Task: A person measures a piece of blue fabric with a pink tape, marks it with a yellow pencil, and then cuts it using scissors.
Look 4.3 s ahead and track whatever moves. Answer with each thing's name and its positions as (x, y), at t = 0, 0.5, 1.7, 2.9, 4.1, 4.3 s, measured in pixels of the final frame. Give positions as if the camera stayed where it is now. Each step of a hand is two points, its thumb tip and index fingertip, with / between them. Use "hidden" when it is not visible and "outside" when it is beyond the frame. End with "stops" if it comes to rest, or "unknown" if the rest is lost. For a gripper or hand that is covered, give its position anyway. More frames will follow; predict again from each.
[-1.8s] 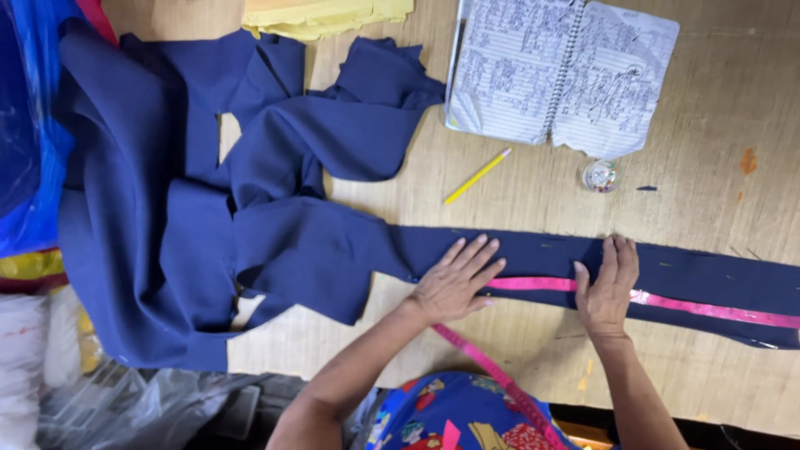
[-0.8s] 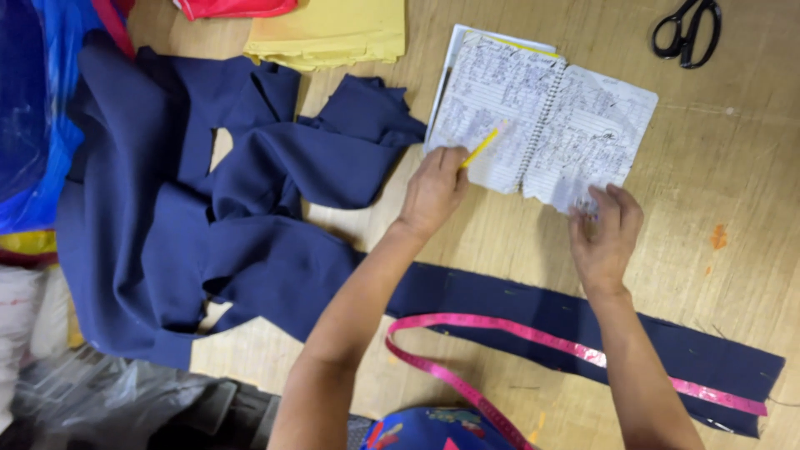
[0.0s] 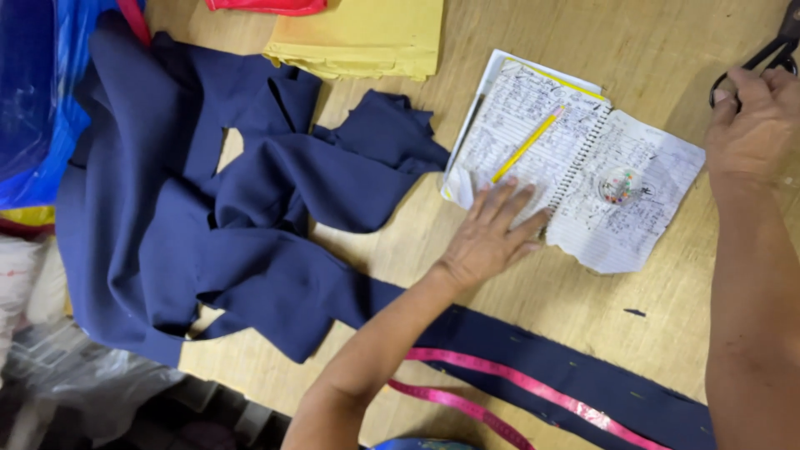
yellow pencil: (526, 145) (526, 145) (552, 128) (615, 79) stops
small clear pin container: (616, 186) (621, 185) (669, 83) stops
black scissors: (769, 56) (791, 146) outside outside outside outside
left hand: (540, 245)/(547, 212) (615, 242)/(642, 195) (565, 154)/(570, 117) (542, 187)/(493, 140) (582, 257)/(661, 259) (597, 259)/(664, 259)
right hand: (730, 95)/(734, 72) (763, 176)/outside (788, 266)/outside (794, 264)/outside stops

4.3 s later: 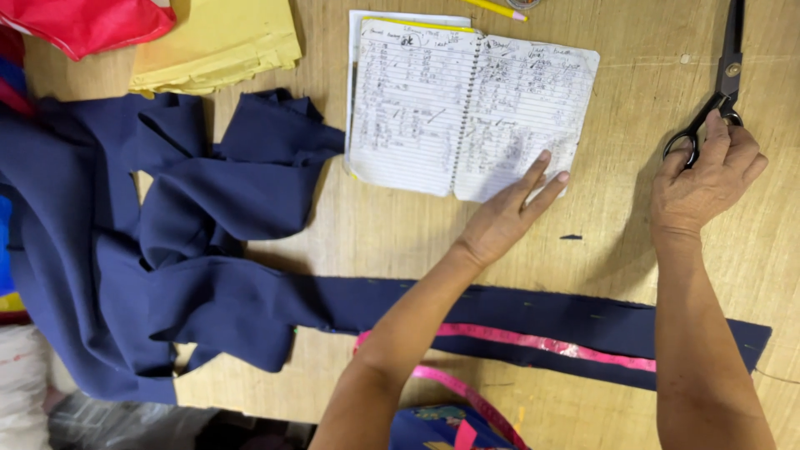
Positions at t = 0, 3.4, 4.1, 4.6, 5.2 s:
spiral notebook: (469, 112) (516, 99) (532, 78) (432, 107) (432, 107)
black scissors: (724, 95) hidden (497, 371) (413, 389) outside
pink measuring tape: (481, 331) (481, 331) (481, 331) (481, 331) (412, 347)
left hand: (516, 196)/(562, 180) (537, 200)/(558, 194) (441, 193)/(452, 175) (350, 275)/(347, 256) (353, 376)/(364, 372)

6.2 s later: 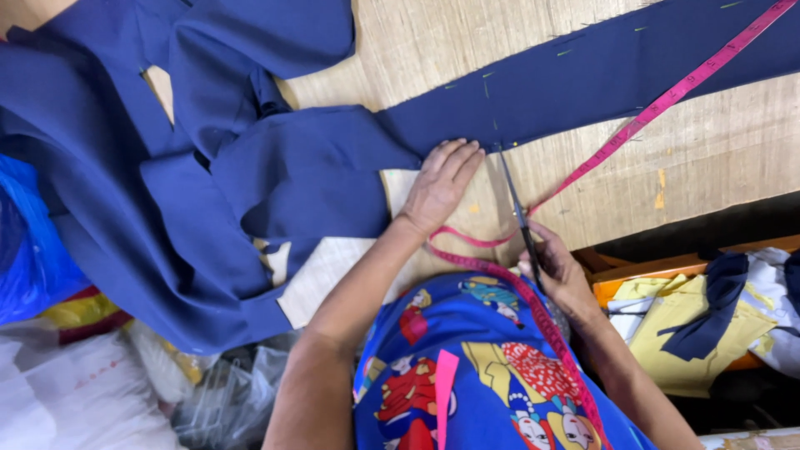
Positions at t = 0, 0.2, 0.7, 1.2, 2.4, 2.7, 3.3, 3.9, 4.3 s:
black scissors: (522, 222) (510, 207) (503, 197) (495, 173) (631, 129) (722, 165) outside outside outside
pinned navy fabric strip: (631, 69) (631, 69) (631, 69) (631, 69) (717, 37) (708, 47) (689, 46) (631, 67) (655, 60)
left hand: (471, 172)/(483, 151) (468, 171)/(480, 153) (466, 171)/(476, 153) (465, 170)/(476, 153) (563, 113)/(553, 81) (624, 93)/(599, 51) (714, 37)/outside outside outside
right hand: (520, 265)/(530, 224) (508, 251)/(518, 210) (502, 241)/(513, 203) (491, 217)/(505, 179) (622, 188)/(638, 130) (768, 212)/(744, 172) outside outside outside

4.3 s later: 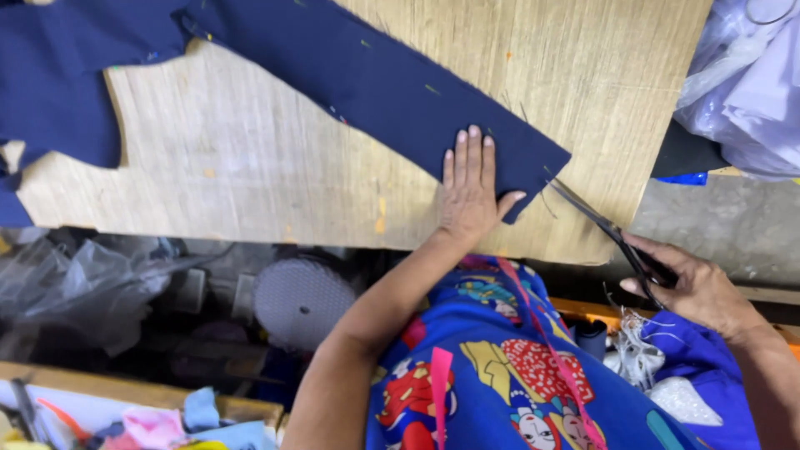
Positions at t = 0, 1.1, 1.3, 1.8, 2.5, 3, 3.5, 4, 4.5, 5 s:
black scissors: (614, 233) (566, 186) (567, 185) (562, 181) (542, 165) (520, 152) (516, 147) (496, 135) (473, 119) (440, 99)
pinned navy fabric strip: (388, 94) (400, 98) (402, 103) (401, 103) (399, 104) (401, 104) (411, 111) (413, 103) (405, 100) (393, 94)
left hand: (524, 191)/(487, 138) (530, 193)/(488, 137) (530, 193)/(484, 138) (529, 193)/(482, 137) (527, 195)/(480, 139) (525, 200)/(481, 138) (453, 134)/(376, 86) (450, 133)/(376, 86) (444, 132)/(374, 85) (436, 130)/(372, 84)
right hand: (627, 287)/(627, 236) (594, 244)/(588, 194) (593, 243)/(588, 194) (580, 236)/(577, 186) (556, 217)/(554, 167) (530, 203)/(528, 150) (534, 199)/(526, 146) (516, 189)/(509, 138) (491, 172)/(487, 123) (455, 152)/(453, 99)

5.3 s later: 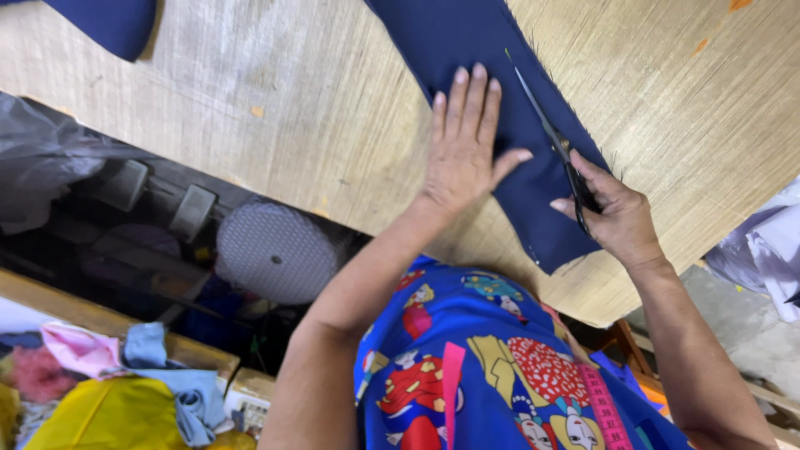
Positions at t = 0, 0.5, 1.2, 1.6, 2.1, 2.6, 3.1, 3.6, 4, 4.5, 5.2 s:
black scissors: (561, 150) (548, 124) (532, 93) (521, 70) (521, 66) (506, 39) (491, 14) outside outside outside (643, 136)
pinned navy fabric strip: (506, 112) (483, 85) (469, 72) (466, 65) (461, 59) (457, 55) (452, 52) (445, 47) (446, 49) (450, 62) (465, 181)
thin navy fabric offcut: hidden hidden hidden hidden hidden hidden hidden hidden hidden outside (535, 31)
left hand: (533, 150)/(490, 78) (498, 93)/(444, 2) (496, 89)/outside (493, 87)/outside (458, 17)/outside outside outside outside outside outside (467, 190)/(493, 140)
right hand: (556, 206)/(574, 153) (540, 185)/(560, 129) (525, 157)/(548, 99) (508, 141)/(539, 75) (517, 140)/(533, 75) (501, 115)/(521, 49) (482, 88)/(505, 18) (461, 58)/outside (448, 41)/outside (441, 11)/outside (596, 187)/(647, 154)

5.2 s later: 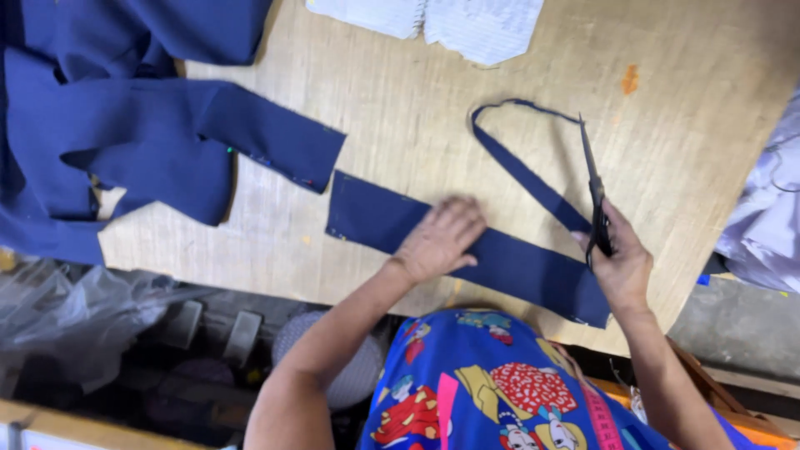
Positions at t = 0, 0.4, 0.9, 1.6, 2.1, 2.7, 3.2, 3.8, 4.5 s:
black scissors: (596, 191) (654, 247) (642, 258) (640, 286) (623, 303) (601, 306) (600, 308) (593, 308) (605, 315)
pinned navy fabric strip: (472, 254) (504, 228) (546, 153) (461, 197) stops
thin navy fabric offcut: (490, 144) (532, 159) (703, 111) (657, 186) stops
left hand: (477, 261)/(485, 219) (536, 216)/(535, 208) (522, 222)/(520, 177) (509, 209)/(465, 196) (572, 254)/(531, 219) (564, 269)/(533, 224) (561, 277)/(530, 230) (561, 286)/(532, 237) (560, 286)/(530, 239)
right hand: (576, 235)/(605, 203) (624, 280)/(656, 257) (620, 296)/(651, 266) (650, 329)/(638, 295) (647, 344)/(621, 312) (636, 337)/(600, 313) (629, 336)/(598, 325) (621, 344)/(596, 325) (634, 341)/(604, 330)

